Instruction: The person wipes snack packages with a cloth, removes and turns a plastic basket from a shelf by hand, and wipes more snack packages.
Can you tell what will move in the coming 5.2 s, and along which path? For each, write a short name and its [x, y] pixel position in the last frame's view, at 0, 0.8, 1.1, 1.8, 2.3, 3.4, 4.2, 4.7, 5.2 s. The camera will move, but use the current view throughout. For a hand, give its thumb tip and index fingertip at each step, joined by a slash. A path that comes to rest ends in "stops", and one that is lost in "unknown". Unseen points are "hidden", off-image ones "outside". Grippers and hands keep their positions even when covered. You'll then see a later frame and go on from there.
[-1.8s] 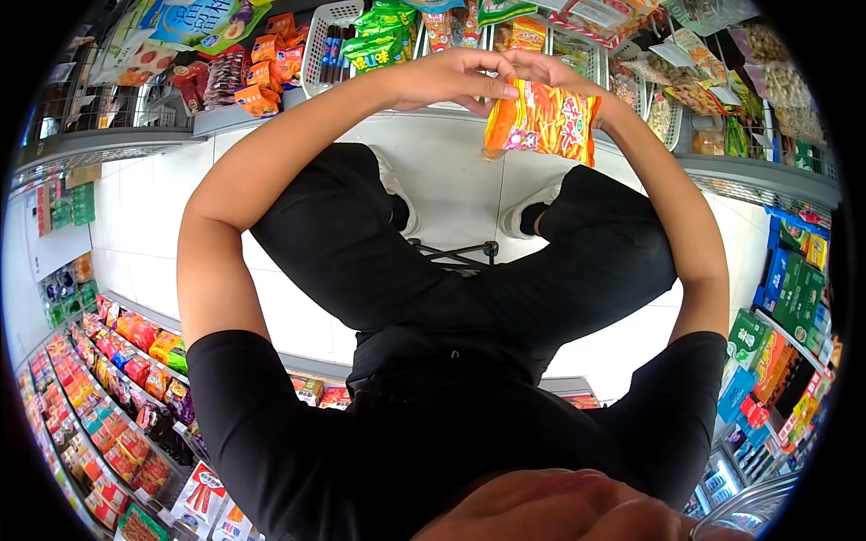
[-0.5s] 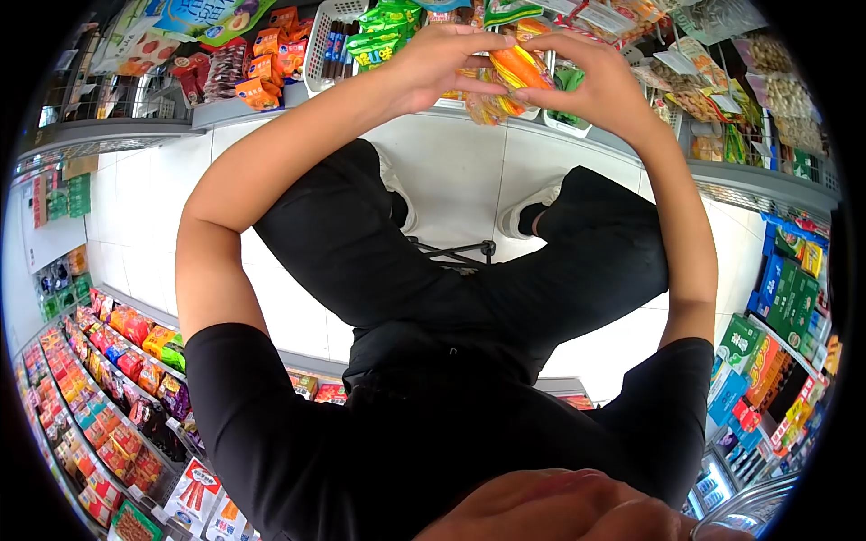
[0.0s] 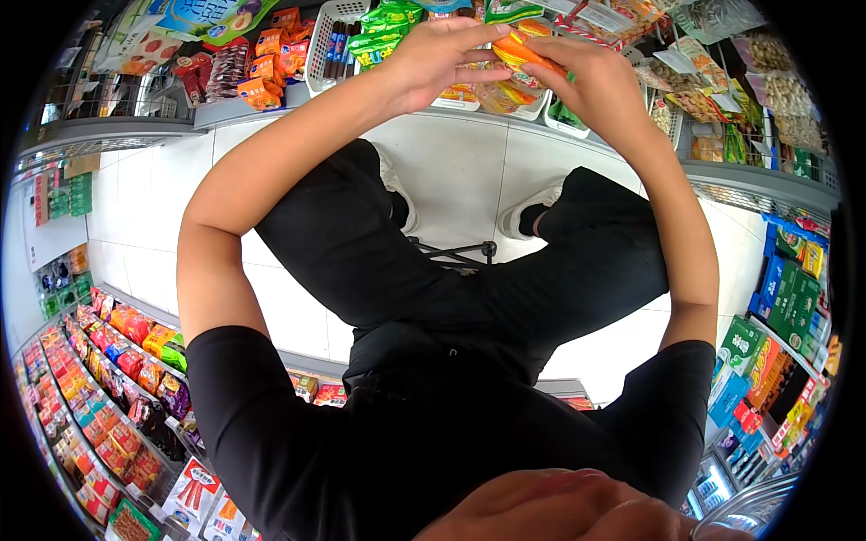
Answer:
strip of orange-yellow snack packets: [517, 70] [525, 60] [515, 79] [514, 72] [503, 63] [483, 43] [497, 56] [474, 33] [478, 39]
left hand: [506, 31]/[507, 40] [508, 99]/[500, 85] [514, 88]/[500, 99] [497, 40]/[521, 54] outside/[525, 17] outside/[505, 2] [494, 20]/[508, 39] outside/[512, 7] outside/[528, 44]
right hand: [530, 68]/[530, 44] [564, 40]/[560, 21] [570, 37]/[567, 15] [541, 69]/[532, 42] [524, 81]/[517, 58] [521, 98]/[517, 69] [544, 65]/[530, 36] [548, 54]/[530, 29] [545, 49]/[536, 27]

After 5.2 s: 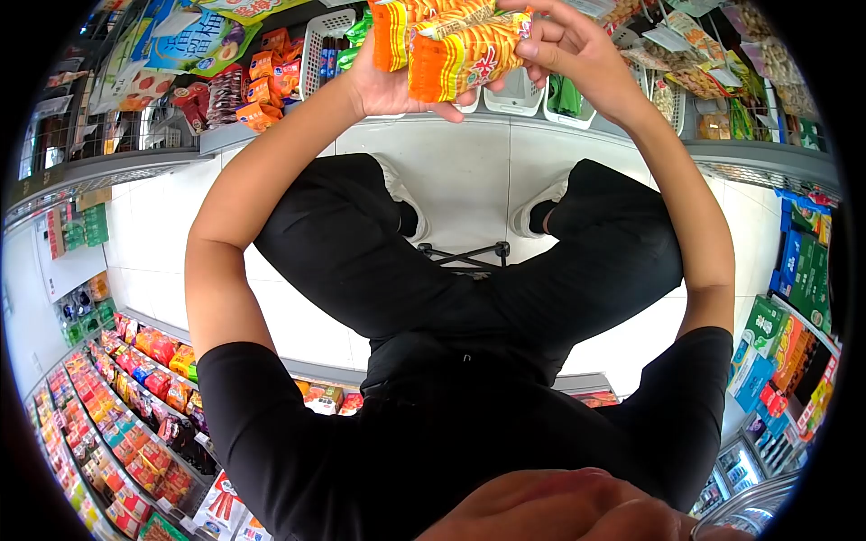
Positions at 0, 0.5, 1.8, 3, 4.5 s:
strip of orange-yellow snack packets: [449, 47] [453, 55] [472, 146] [458, 66] [452, 74]
left hand: outside/[501, 45] outside/[504, 51] [483, 149]/[474, 117] [455, 85]/[438, 41] [460, 98]/[430, 53]
right hand: [521, 48]/[509, 25] [518, 54]/[507, 38] [487, 145]/[477, 118] [552, 128]/[550, 101] [550, 124]/[548, 101]

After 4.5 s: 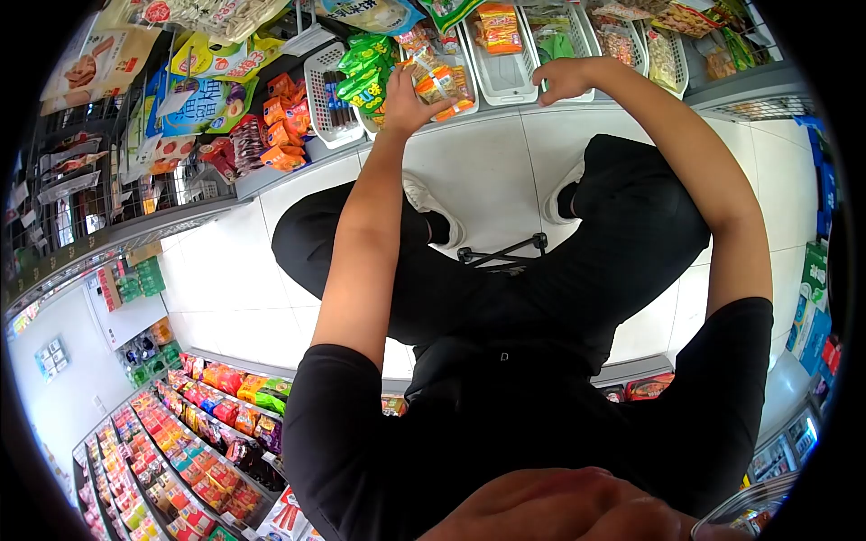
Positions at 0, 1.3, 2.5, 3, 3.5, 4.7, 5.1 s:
strip of orange-yellow snack packets: [436, 81] [401, 57] stops
strip of orange-yellow snack packets: [499, 30] [498, 32] [528, 70] [567, 91] [489, 115] [443, 80] [440, 74]
left hand: [453, 102]/[414, 67] [453, 181]/[446, 155] [466, 113]/[472, 130] [457, 77]/[501, 131] [444, 81]/[453, 72] [442, 69]/[450, 61] [443, 78]/[442, 52]
right hand: [543, 105]/[538, 82] [491, 32]/[523, 27] [532, 20]/[538, 34] [560, 70]/[577, 70] [576, 158]/[581, 145] [578, 61]/[558, 36] [570, 73]/[554, 48]

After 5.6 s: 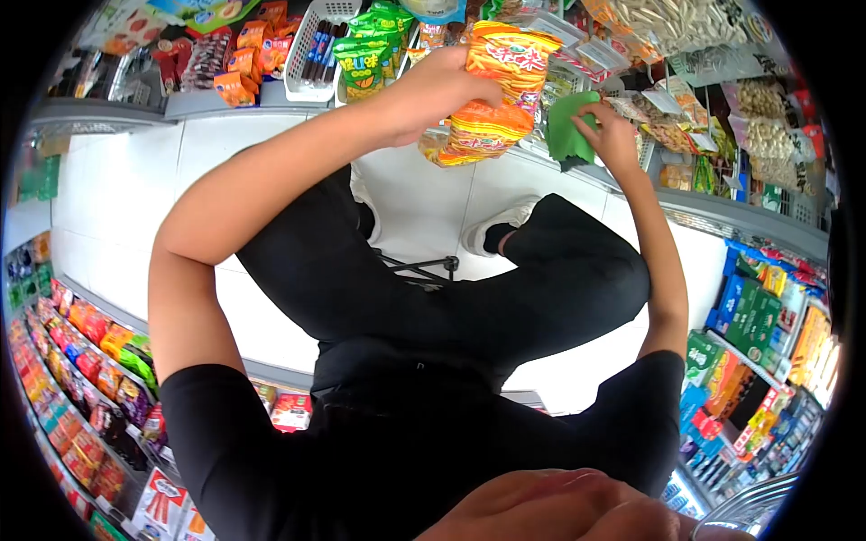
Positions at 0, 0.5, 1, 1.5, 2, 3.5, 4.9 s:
strip of orange-yellow snack packets: [495, 95] [502, 107] [501, 115] [505, 103] [492, 107] [461, 93] [473, 108]
green and gray cloth: [571, 130] [631, 145] [606, 125] [625, 124] [602, 133] [607, 119] [596, 121]
left hand: [501, 98]/[504, 83] [491, 107]/[498, 102] [495, 112]/[516, 109] [494, 78]/[526, 73] [491, 73]/[512, 75] [475, 73]/[476, 83] [490, 92]/[484, 98]
right hand: [578, 120]/[585, 114] [642, 98]/[655, 63] [572, 86]/[561, 75] [560, 80]/[575, 68] [538, 111]/[531, 79] [583, 110]/[584, 100] [562, 94]/[550, 108]

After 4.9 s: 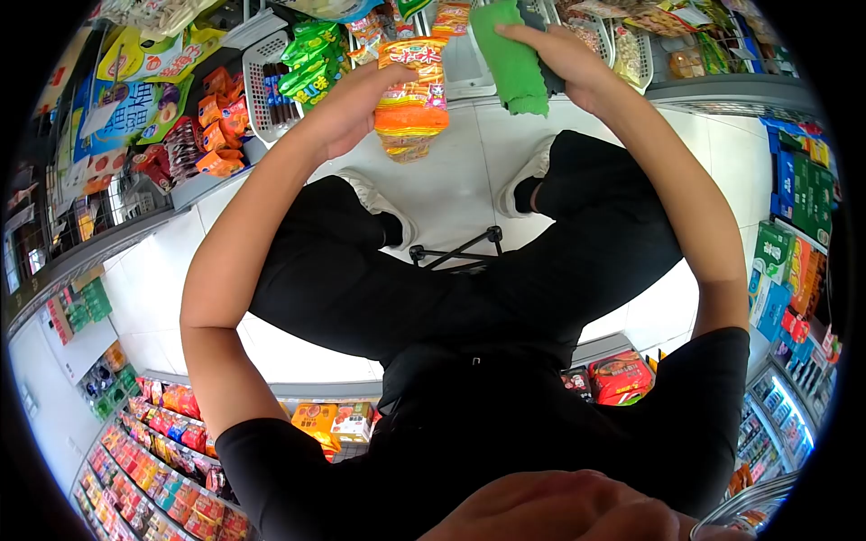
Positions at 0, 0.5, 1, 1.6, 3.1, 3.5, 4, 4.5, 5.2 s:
strip of orange-yellow snack packets: [411, 95] [421, 117] [436, 126] [437, 116] [434, 121] [435, 111] [441, 128] [439, 105] [414, 104]
green and gray cloth: [511, 57] [405, 56] [430, 75] [445, 47] [428, 64] [448, 57] [434, 79] [456, 45] [445, 77]
left hand: [415, 71]/[421, 76] [422, 68]/[426, 64] [435, 95]/[440, 86] [449, 101]/[455, 96] [434, 81]/[441, 79] [433, 76]/[441, 70] [442, 88]/[444, 81] [416, 63]/[442, 64] [372, 45]/[416, 45]
right hand: [498, 31]/[500, 49] [438, 86]/[417, 40] [461, 82]/[435, 54] [465, 63]/[447, 35] [455, 73]/[425, 41] [472, 70]/[442, 36] [459, 79]/[425, 52] [478, 64]/[450, 25] [473, 94]/[435, 50]

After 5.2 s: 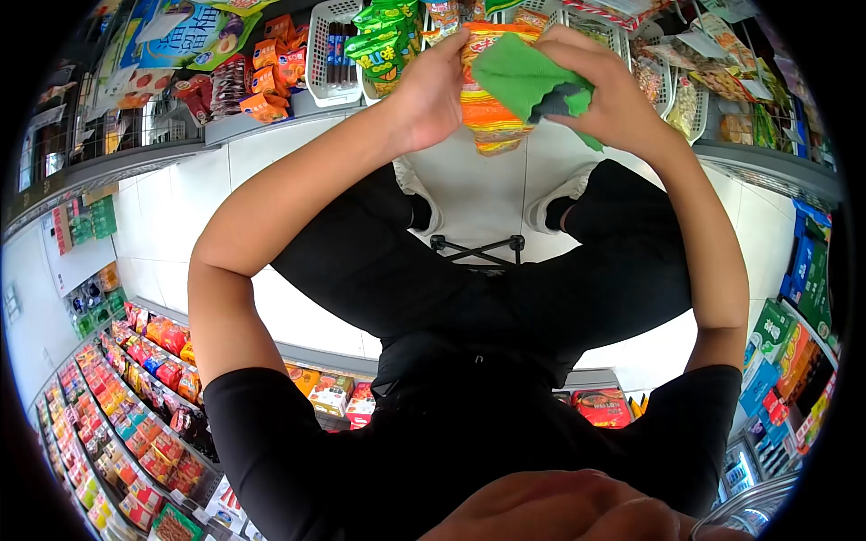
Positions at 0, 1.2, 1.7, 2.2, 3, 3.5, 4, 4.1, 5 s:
strip of orange-yellow snack packets: [490, 97] [515, 129] [489, 58] [483, 66] [498, 101] [494, 82] [486, 82] [491, 80] [505, 127]
green and gray cloth: [530, 81] [526, 81] [513, 103] [540, 72] [533, 89] [570, 71] [544, 79] [551, 74] [519, 69]
left hand: [467, 29]/[505, 42] [485, 33]/[532, 67] [480, 42]/[504, 55] [489, 39]/[503, 38] [487, 33]/[508, 34] [471, 15]/[499, 27] outside/[496, 10] outside/[515, 14] [457, 4]/[544, 49]
right hand: [551, 105]/[529, 53] [547, 86]/[520, 49] [542, 104]/[504, 78] [556, 86]/[539, 48] [561, 97]/[526, 64] [568, 79]/[554, 34] [537, 71]/[532, 47] [544, 57]/[536, 40] [541, 86]/[523, 40]

